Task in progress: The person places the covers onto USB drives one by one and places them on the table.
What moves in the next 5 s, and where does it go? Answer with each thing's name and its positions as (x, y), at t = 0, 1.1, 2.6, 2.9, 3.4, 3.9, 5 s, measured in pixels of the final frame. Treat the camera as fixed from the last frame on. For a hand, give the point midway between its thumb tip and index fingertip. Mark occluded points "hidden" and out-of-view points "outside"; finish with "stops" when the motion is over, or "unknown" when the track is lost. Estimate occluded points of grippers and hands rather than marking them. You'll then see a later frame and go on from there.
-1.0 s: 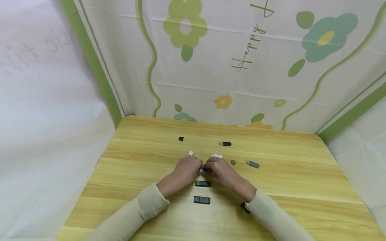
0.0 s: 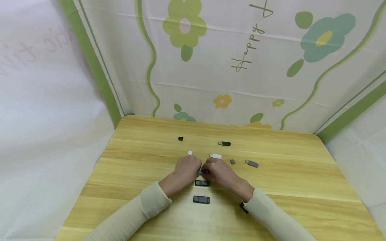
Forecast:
white USB cap: (190, 153) hidden hidden hidden hidden hidden (199, 156)
left hand: (196, 173) (191, 162) (187, 155) (187, 154) (187, 154) (190, 155) (197, 157)
right hand: (202, 175) (212, 161) (213, 158) (213, 158) (213, 158) (214, 158) (210, 160)

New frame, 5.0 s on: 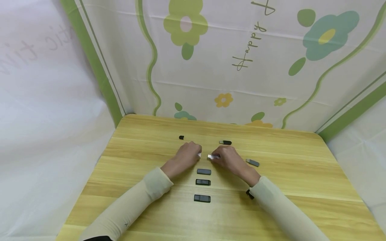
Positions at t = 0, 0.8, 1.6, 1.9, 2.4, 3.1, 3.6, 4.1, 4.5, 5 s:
white USB drive: (213, 157) (209, 158) (209, 158) (209, 158) (208, 158) (206, 159) (205, 159) (205, 161) stops
left hand: (198, 156) (201, 158) (203, 158) (203, 159) (203, 159) (202, 159) (201, 161) (199, 163) stops
right hand: (211, 159) (207, 160) (207, 160) (207, 160) (206, 160) (204, 160) (204, 161) (203, 163) stops

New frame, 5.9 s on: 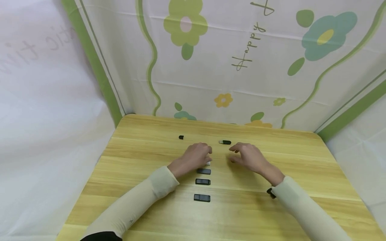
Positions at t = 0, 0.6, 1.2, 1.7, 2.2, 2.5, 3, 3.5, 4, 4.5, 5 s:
gray USB drive: (252, 162) (251, 161) (251, 161) (251, 162) (251, 162) (251, 162) (245, 162) (241, 161) stops
left hand: (212, 158) (226, 162) (233, 164) (234, 162) (233, 160) stops
right hand: (231, 156) (252, 161) (253, 165) (253, 165) (252, 164) (252, 165) (245, 164) (242, 164) (241, 163) stops

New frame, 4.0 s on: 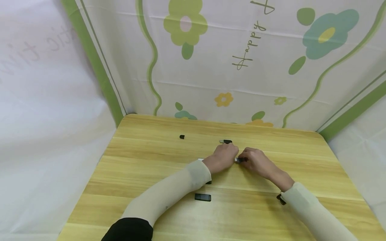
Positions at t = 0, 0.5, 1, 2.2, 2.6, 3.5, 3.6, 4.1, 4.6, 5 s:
left hand: (234, 158) (234, 157) (234, 157) (233, 158) (234, 158) (232, 159) (231, 159) (215, 149) (191, 136) (182, 137)
right hand: (242, 162) (241, 162) (240, 162) (237, 162) (238, 162) (235, 164) (235, 164) (235, 149) (228, 142) (225, 143)

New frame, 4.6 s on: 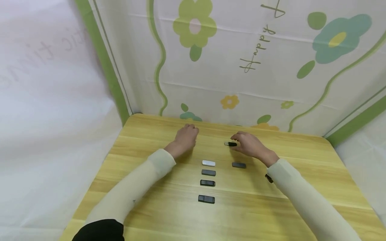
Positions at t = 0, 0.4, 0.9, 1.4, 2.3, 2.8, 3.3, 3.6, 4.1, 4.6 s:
black USB cap: (187, 138) (188, 138) (188, 137) (187, 137) (193, 137) (201, 140) (205, 143) (208, 144) stops
black USB drive: (231, 144) (231, 144) (231, 144) (231, 144) (230, 145) (223, 146) (220, 146) (218, 146) stops
left hand: (196, 137) (187, 138) (186, 140) (186, 139) (192, 138) (198, 142) (205, 146) (208, 147) stops
right hand: (233, 145) (230, 145) (229, 146) (230, 146) (230, 146) (223, 148) (219, 149) (218, 150) stops

